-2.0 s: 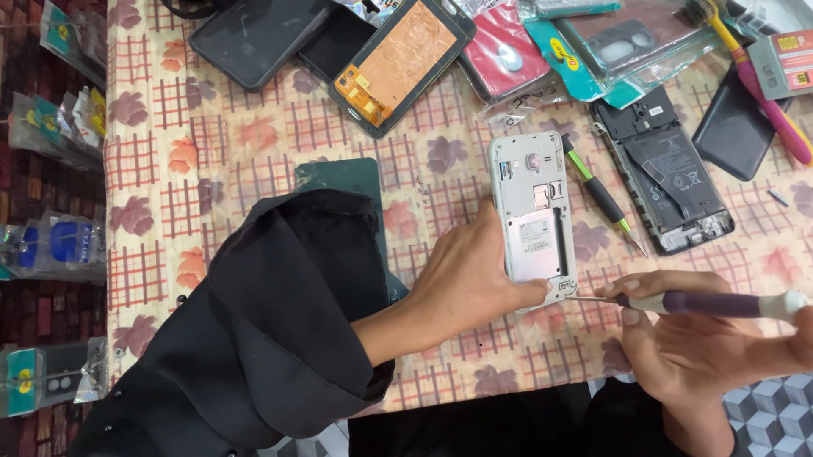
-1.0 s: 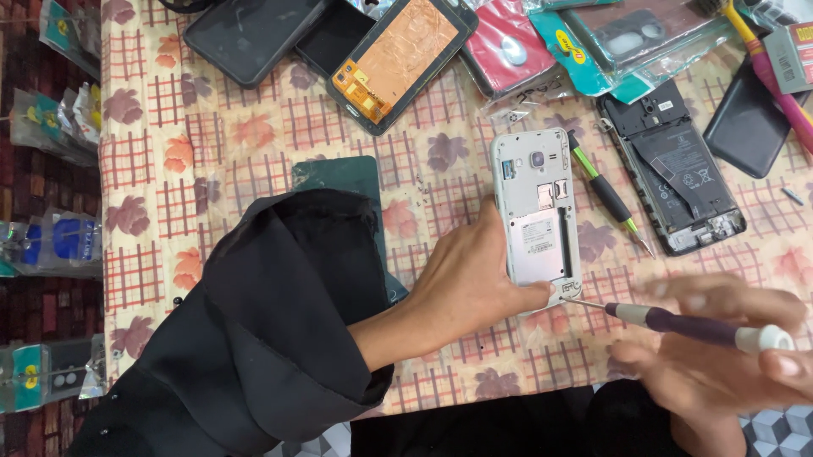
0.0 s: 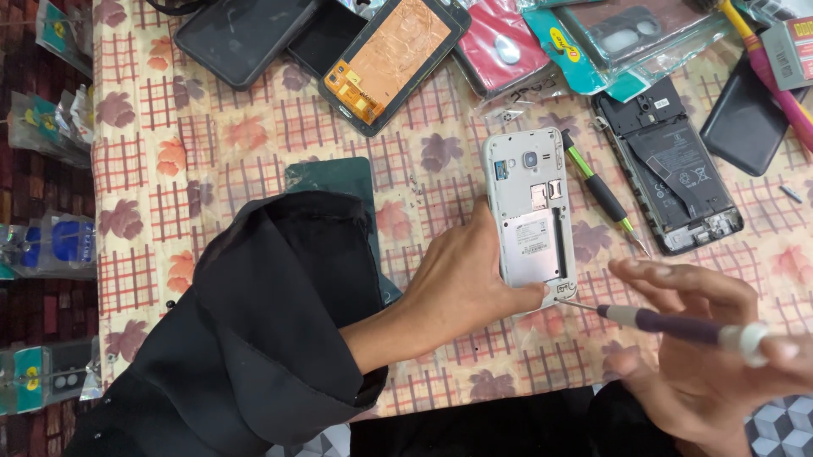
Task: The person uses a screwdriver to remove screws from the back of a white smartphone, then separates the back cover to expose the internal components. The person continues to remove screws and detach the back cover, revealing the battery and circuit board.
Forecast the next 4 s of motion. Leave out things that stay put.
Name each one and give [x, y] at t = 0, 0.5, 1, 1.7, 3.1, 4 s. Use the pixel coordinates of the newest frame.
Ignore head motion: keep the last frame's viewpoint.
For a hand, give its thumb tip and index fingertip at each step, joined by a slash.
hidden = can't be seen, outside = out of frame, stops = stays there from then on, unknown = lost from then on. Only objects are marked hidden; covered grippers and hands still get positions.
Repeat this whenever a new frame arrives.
purple and white screwdriver: [673, 326] [679, 335] [681, 338] [683, 338] [688, 354] [682, 337]
left hand: [534, 295]/[505, 219] [536, 295]/[507, 216] [534, 296]/[503, 221] [535, 296]/[502, 221] [533, 302]/[500, 227] [537, 303]/[503, 236]
right hand: [633, 330]/[741, 315] [644, 323]/[718, 303] [632, 342]/[650, 318] [635, 317]/[677, 302] [629, 352]/[683, 323] [648, 325]/[771, 341]

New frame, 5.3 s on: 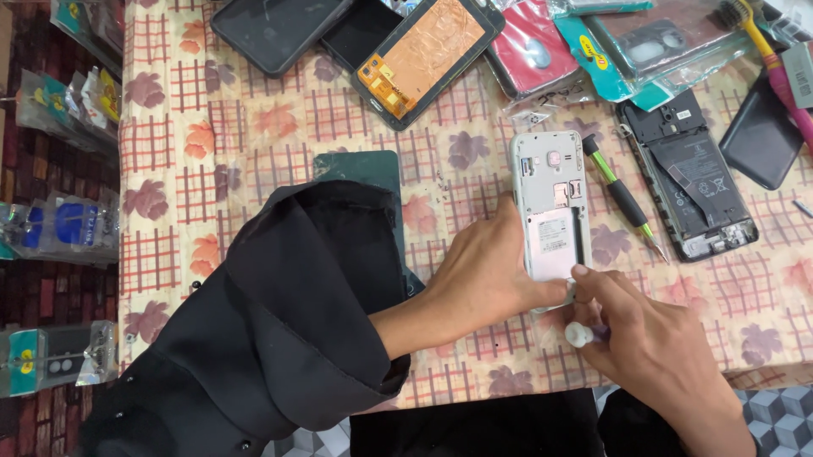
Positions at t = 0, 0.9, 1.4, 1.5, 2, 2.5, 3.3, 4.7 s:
purple and white screwdriver: [589, 334] [585, 335] [692, 216] [679, 191] hidden hidden hidden hidden
white phone back frame: [551, 216] [555, 215] [553, 218] [554, 221] [616, 205] [654, 182] [661, 189] [679, 189]
smartphone body with silver battery bay: [551, 225] [555, 225] [553, 228] [554, 229] [608, 215] [638, 192] [637, 202] [652, 202]
left hand: [559, 294]/[529, 214] [562, 293]/[525, 221] [559, 294]/[527, 220] [560, 292]/[530, 217] [569, 277]/[551, 203] [564, 272]/[592, 255] [585, 281]/[587, 267] [574, 271]/[591, 247]
right hand: [575, 337]/[588, 273] [579, 339]/[585, 262] [660, 196]/[710, 132] [657, 181]/[698, 119] [597, 281]/[597, 230] [596, 251]/[612, 212] [582, 262]/[592, 237] [591, 255]/[603, 241]

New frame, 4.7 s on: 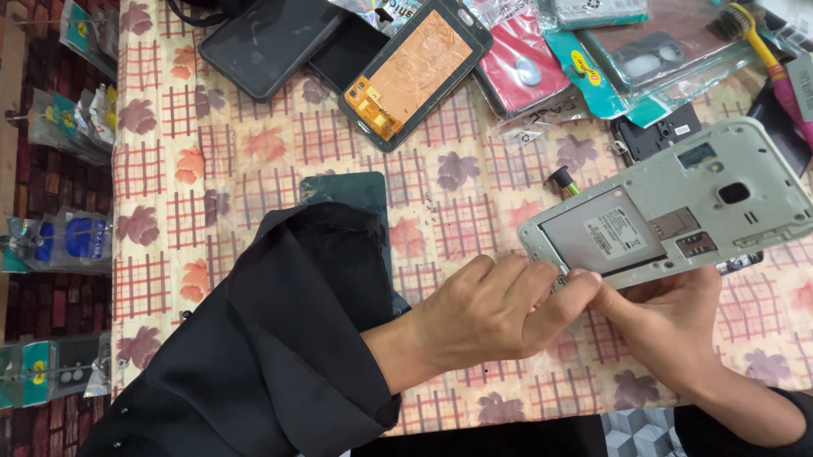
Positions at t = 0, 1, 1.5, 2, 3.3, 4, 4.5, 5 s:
white phone back frame: [673, 209] [693, 302] [641, 342] [680, 302] [579, 241] [553, 208] [534, 230] [547, 222]
smartphone body with silver battery bay: [645, 222] [668, 293] [635, 342] [654, 290] [574, 250] [549, 221] [534, 243] [542, 240]
left hand: [564, 295]/[578, 274] [578, 299]/[542, 282] [555, 282]/[519, 242] [424, 185]/[423, 155] [538, 268]/[518, 228] [515, 241]/[488, 211] [522, 218]/[489, 162] [534, 226]/[486, 176]
right hand: [586, 274]/[599, 260] [588, 315]/[594, 282] [573, 303]/[641, 307] [610, 299]/[585, 276] [559, 259]/[591, 198] [536, 223]/[568, 158] [534, 240]/[562, 177] [549, 227]/[601, 194]

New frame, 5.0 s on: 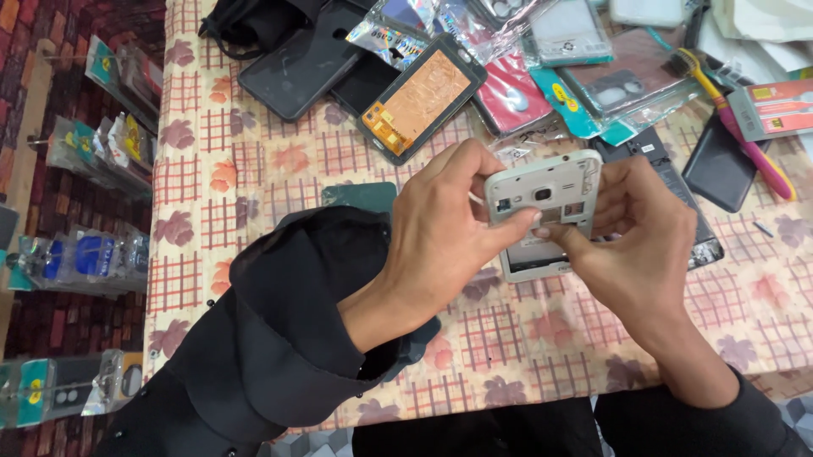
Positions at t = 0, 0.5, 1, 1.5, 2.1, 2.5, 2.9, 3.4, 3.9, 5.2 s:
white phone back frame: [544, 216] [554, 203] [549, 228] [553, 221] [545, 220] [541, 217] [526, 212] [536, 219] [545, 222] [556, 239]
smartphone body with silver battery bay: [540, 231] [551, 212] [543, 242] [545, 233] [538, 236] [535, 234] [523, 225] [533, 231] [539, 234] [547, 251]
left hand: [535, 216]/[495, 175] [543, 213]/[499, 188] [548, 230]/[523, 168] [533, 239]/[508, 209] [530, 240]/[491, 223] [528, 235]/[487, 222] [519, 223]/[490, 207] [520, 241]/[489, 217] [531, 247]/[509, 215] [538, 270]/[521, 222]
right hand: [545, 224]/[587, 195] [561, 191]/[612, 195] [578, 210]/[589, 182] [559, 235]/[596, 173] [554, 234]/[599, 175] [550, 226]/[595, 173] [533, 252]/[552, 210] [535, 243]/[577, 222] [550, 235]/[572, 168] [558, 204]/[552, 172]

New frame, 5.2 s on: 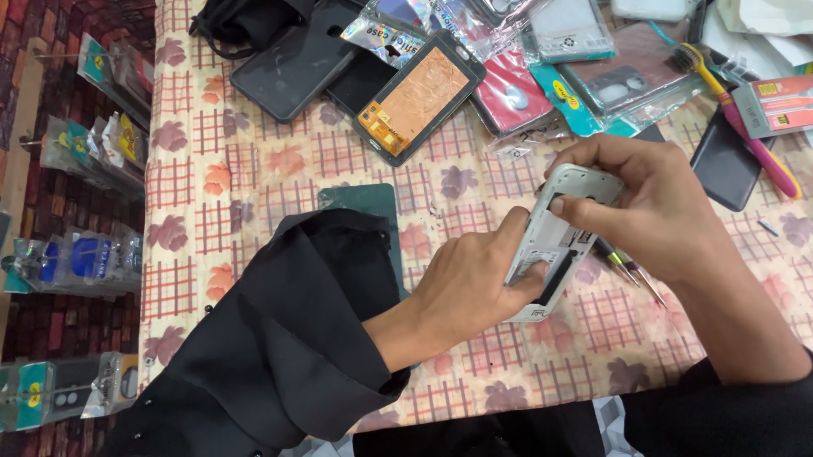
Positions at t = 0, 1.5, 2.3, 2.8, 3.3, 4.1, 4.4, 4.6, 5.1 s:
white phone back frame: [559, 241] [541, 220] [570, 235] [597, 230] [721, 123] [707, 164] [715, 169] stops
smartphone body with silver battery bay: [550, 254] [535, 233] [541, 245] [529, 234] [534, 237] [531, 252] [522, 276] [534, 280] [590, 269]
blue circuit board: hidden hidden hidden [525, 211] [543, 206] [540, 226] [539, 248] [546, 253] [589, 240]
left hand: [540, 272]/[523, 224] [532, 246]/[506, 237] [586, 284]/[542, 170] [526, 253]/[511, 180] [526, 243]/[513, 168] [513, 235]/[512, 176] [521, 238]/[514, 256] [529, 240]/[531, 257] [557, 305]/[553, 261]
right hand: [561, 206]/[554, 173] [547, 248]/[581, 220] [589, 228]/[574, 201] [612, 210]/[586, 184] [689, 142]/[629, 132] [724, 152]/[728, 115] [730, 160]/[739, 123] [735, 151]/[752, 121] [619, 241]/[610, 193]

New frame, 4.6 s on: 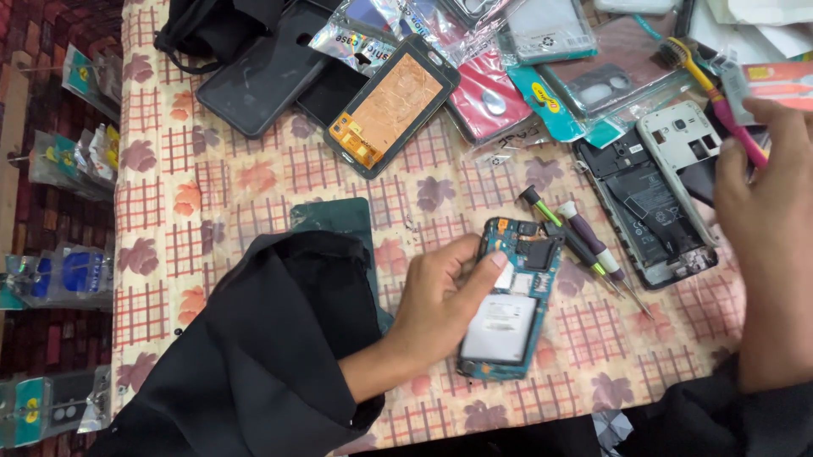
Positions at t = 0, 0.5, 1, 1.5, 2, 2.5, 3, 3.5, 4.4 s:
smartphone body with silver battery bay: [509, 298] [571, 283] [563, 262] [520, 281] [521, 281] [512, 269] [512, 265] [506, 266] [503, 260]
blue circuit board: [521, 269] [570, 252] [567, 227] [525, 250] [529, 249] [555, 264] [557, 263] [517, 237] [511, 230]
left hand: [502, 257]/[507, 273] [532, 325]/[529, 276] [516, 247]/[511, 212] [511, 295]/[512, 245] [511, 291]/[504, 236] [503, 275]/[493, 222] [503, 272]/[485, 212] [500, 271]/[479, 212] [498, 267]/[473, 210]
right hand: [728, 150]/[746, 118] [603, 250]/[594, 199] [596, 231]/[598, 180] [528, 279]/[535, 212] [530, 273]/[539, 225] [598, 262]/[627, 218] [609, 269]/[624, 202] [515, 335]/[517, 317] [515, 329]/[518, 318]

